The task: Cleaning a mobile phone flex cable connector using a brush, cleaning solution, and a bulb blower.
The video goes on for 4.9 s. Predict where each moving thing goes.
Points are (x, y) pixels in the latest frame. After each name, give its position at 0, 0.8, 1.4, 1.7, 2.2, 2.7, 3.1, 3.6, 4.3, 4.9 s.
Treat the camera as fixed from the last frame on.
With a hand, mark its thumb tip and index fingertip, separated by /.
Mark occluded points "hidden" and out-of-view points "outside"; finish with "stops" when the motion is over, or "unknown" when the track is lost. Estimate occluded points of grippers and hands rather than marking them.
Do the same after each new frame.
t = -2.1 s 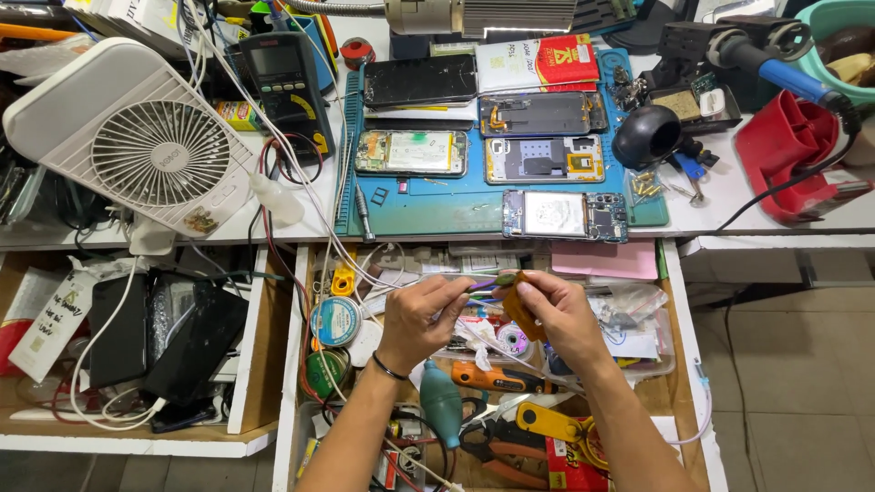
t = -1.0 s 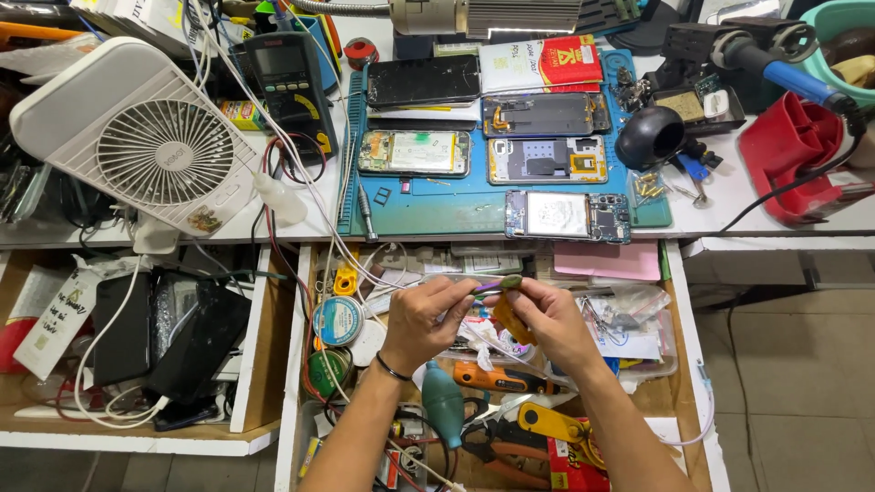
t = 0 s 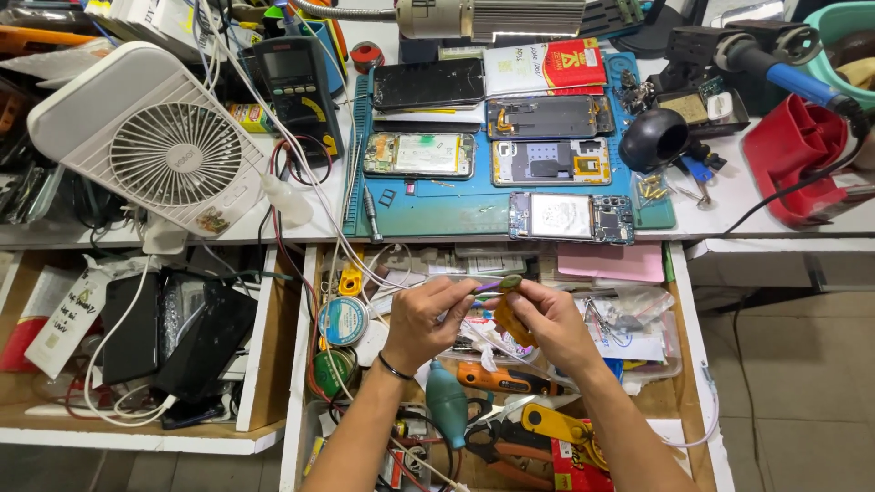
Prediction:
orange phone flex cable: (513, 317) (512, 320) (521, 318) (514, 319) (511, 320) (515, 319) (524, 311) (528, 307) (514, 318) (526, 312)
right hand: (510, 295)/(491, 284) (512, 295)/(498, 288) (516, 288)/(499, 279) (507, 295)/(490, 285) (511, 295)/(494, 287) (510, 294)/(492, 286) (520, 284)/(502, 276) (528, 281)/(512, 266) (511, 295)/(496, 282) (521, 286)/(505, 276)

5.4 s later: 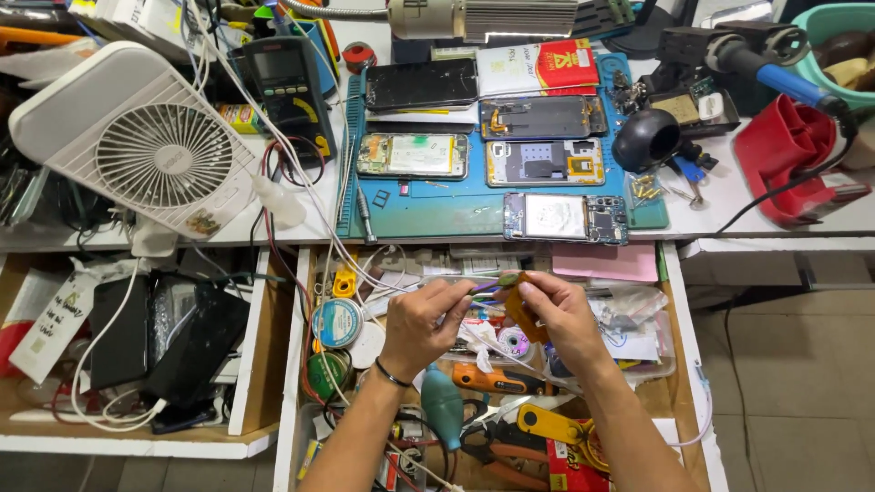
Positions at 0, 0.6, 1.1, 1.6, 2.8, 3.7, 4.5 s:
purple and green toothbrush: (481, 287) (446, 275) (473, 296) (400, 275) (371, 270) (395, 274) (395, 269)
orange phone flex cable: (525, 309) (534, 291) (530, 295) (480, 296) (456, 288) (474, 297) (480, 297)
left hand: (469, 298)/(478, 286) (458, 294)/(466, 300) (519, 319)/(487, 317) (453, 288)/(419, 293) (420, 273)/(388, 284) (444, 282)/(410, 293) (447, 284)/(412, 291)
right hand: (521, 285)/(505, 273) (549, 269)/(539, 244) (548, 275)/(548, 243) (504, 311)/(509, 253) (486, 319)/(492, 323) (508, 322)/(502, 331) (510, 314)/(484, 282)

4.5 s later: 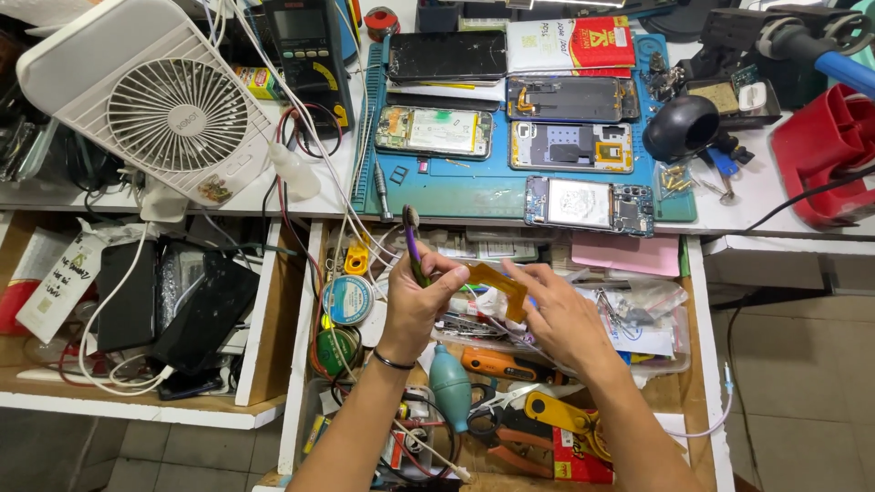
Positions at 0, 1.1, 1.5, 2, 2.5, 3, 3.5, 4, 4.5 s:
purple and green toothbrush: (413, 250) (523, 283) (544, 281) (506, 329) (516, 288) (493, 306) (509, 272) (505, 277) (505, 279)
orange phone flex cable: (498, 283) (520, 308) (536, 296) (521, 307) (519, 330) (478, 328) (500, 315) hidden hidden
small translucent solution bottle: (297, 172) (297, 172) (297, 172) (280, 169) (423, 275) (450, 263) (427, 271) stops
left hand: (465, 268)/(429, 273) (519, 308)/(507, 286) (316, 199)/(266, 179) (305, 164)/(266, 148) (449, 293)/(438, 262) (496, 287)/(479, 269) (431, 291)/(443, 252) (428, 295)/(436, 260) (420, 295)/(428, 262)
right hand: (528, 302)/(502, 268) (525, 283)/(497, 289) (543, 269)/(516, 273) (524, 275)/(493, 274) (503, 305)/(482, 318) (484, 333)/(494, 348) (501, 309)/(500, 324) (502, 318)/(503, 328) (502, 318)/(504, 330)

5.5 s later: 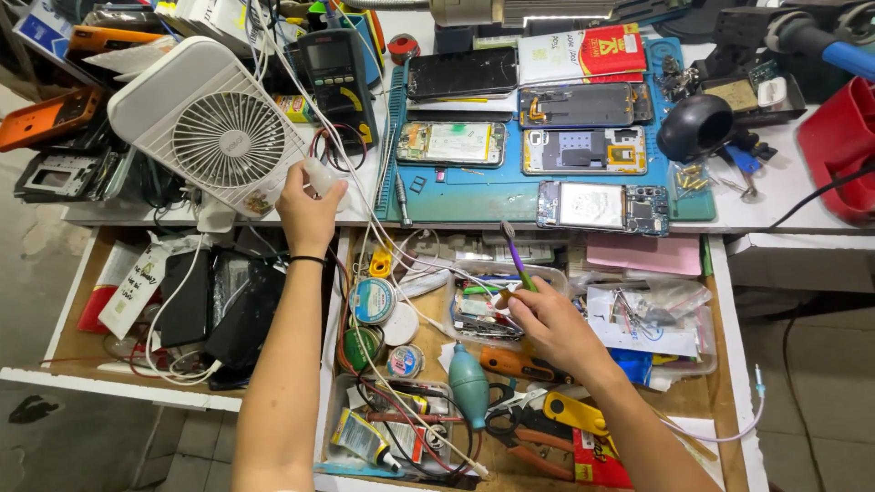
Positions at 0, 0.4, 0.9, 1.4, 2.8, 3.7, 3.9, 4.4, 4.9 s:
purple and green toothbrush: (520, 264) (520, 259) (479, 240) (504, 261) (504, 270) stops
orange phone flex cable: (506, 297) (515, 312) (526, 316) (555, 300) (551, 310) stops
left hand: (343, 184)/(313, 163) (396, 226)/(399, 207) (470, 230)/(483, 232) (499, 275)/(509, 257) (494, 276)/(509, 263) stops
right hand: (511, 303)/(518, 324) (511, 298)/(502, 320) (525, 291)/(500, 301) (550, 270)/(529, 261) (542, 280)/(519, 270) stops

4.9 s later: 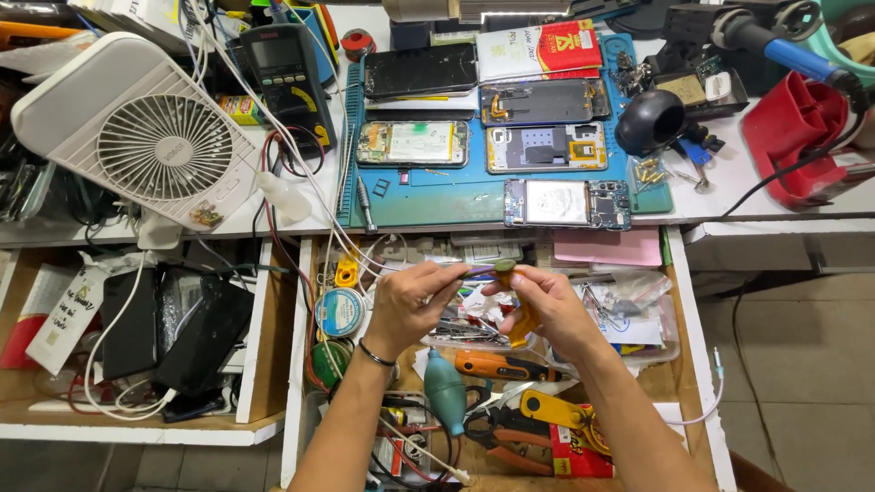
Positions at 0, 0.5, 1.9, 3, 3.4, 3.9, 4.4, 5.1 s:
purple and green toothbrush: (472, 272) (471, 272) (470, 271) (442, 265) (442, 265) (456, 266) (493, 269) (492, 268)
orange phone flex cable: (522, 309) (526, 308) (528, 309) (489, 317) (484, 319) (497, 324) (520, 299) (521, 294)
left hand: (462, 278)/(473, 265) (458, 280)/(471, 267) (459, 279)/(469, 266) (479, 306)/(456, 284) (488, 292)/(454, 289) (493, 284)/(455, 289) (474, 282)/(490, 263) (471, 278)/(487, 266)
right hand: (514, 278)/(491, 269) (518, 277)/(496, 267) (521, 277)/(501, 266) (495, 308)/(488, 290) (497, 285)/(483, 278) (493, 286)/(472, 276) (526, 264)/(503, 251) (528, 263)/(506, 252)

